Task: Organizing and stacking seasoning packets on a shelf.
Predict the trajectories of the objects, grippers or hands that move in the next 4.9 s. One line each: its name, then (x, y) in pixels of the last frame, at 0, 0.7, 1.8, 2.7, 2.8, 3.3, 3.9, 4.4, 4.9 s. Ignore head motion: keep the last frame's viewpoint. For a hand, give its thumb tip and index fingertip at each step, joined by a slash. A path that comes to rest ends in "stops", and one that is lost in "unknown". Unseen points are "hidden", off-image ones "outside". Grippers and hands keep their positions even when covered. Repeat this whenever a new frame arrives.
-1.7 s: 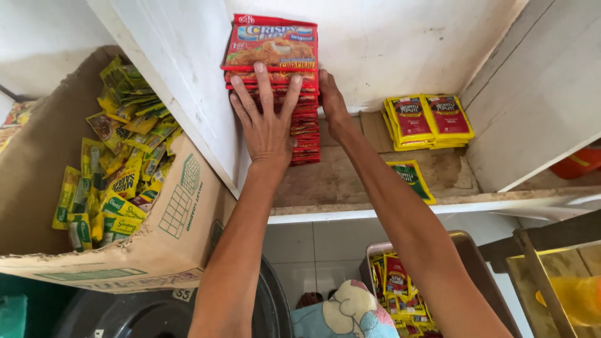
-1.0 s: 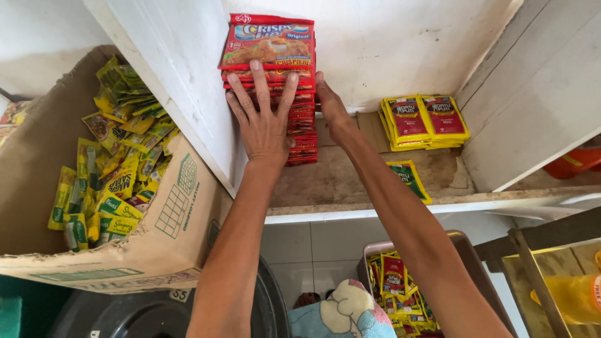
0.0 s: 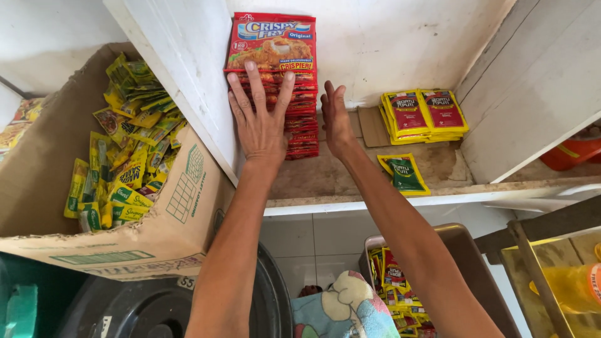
red Crispy Fry packet: hidden (443, 336) (443, 336) (443, 336) (443, 336) (443, 336) (437, 288) (439, 283) (450, 287)
left hand: (280, 125)/(291, 73) (365, 212)/(353, 176) (432, 290)/(415, 275) (407, 263)/(403, 262) (406, 262)/(400, 260) (424, 269)/(416, 261) (445, 276)/(435, 263) (460, 286)/(452, 271) (453, 287)/(445, 272)
right hand: (344, 88)/(328, 82) (411, 181)/(393, 177) (456, 319)/(436, 319) (474, 323)/(469, 317) (476, 324)/(472, 315) (468, 300)/(456, 298) (435, 290)/(443, 285) (435, 292)/(440, 282) (443, 300)/(443, 290)

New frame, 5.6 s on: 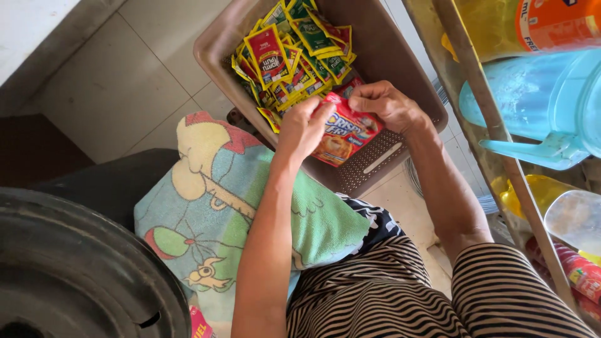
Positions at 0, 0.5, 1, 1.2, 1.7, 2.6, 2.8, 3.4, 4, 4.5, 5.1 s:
red Crispy Fry packet: (342, 131) (345, 126) (339, 130) (334, 130) (338, 123) (336, 157) (331, 163) (286, 172) (114, 177) outside hidden
left hand: (333, 106)/(322, 115) (326, 99)/(329, 100) (310, 94)/(318, 97) (306, 98)/(299, 94) (322, 126)/(315, 107) (323, 145)/(309, 121) (320, 150)/(307, 128) (259, 136)/(264, 129) (168, 163)/(119, 115) outside outside
right hand: (351, 104)/(352, 111) (371, 92)/(371, 99) (361, 103)/(346, 102) (347, 119)/(335, 112) (348, 128)/(344, 111) (347, 153)/(344, 129) (344, 151)/(336, 134) (328, 139)/(312, 133) (239, 138)/(220, 92) outside unknown

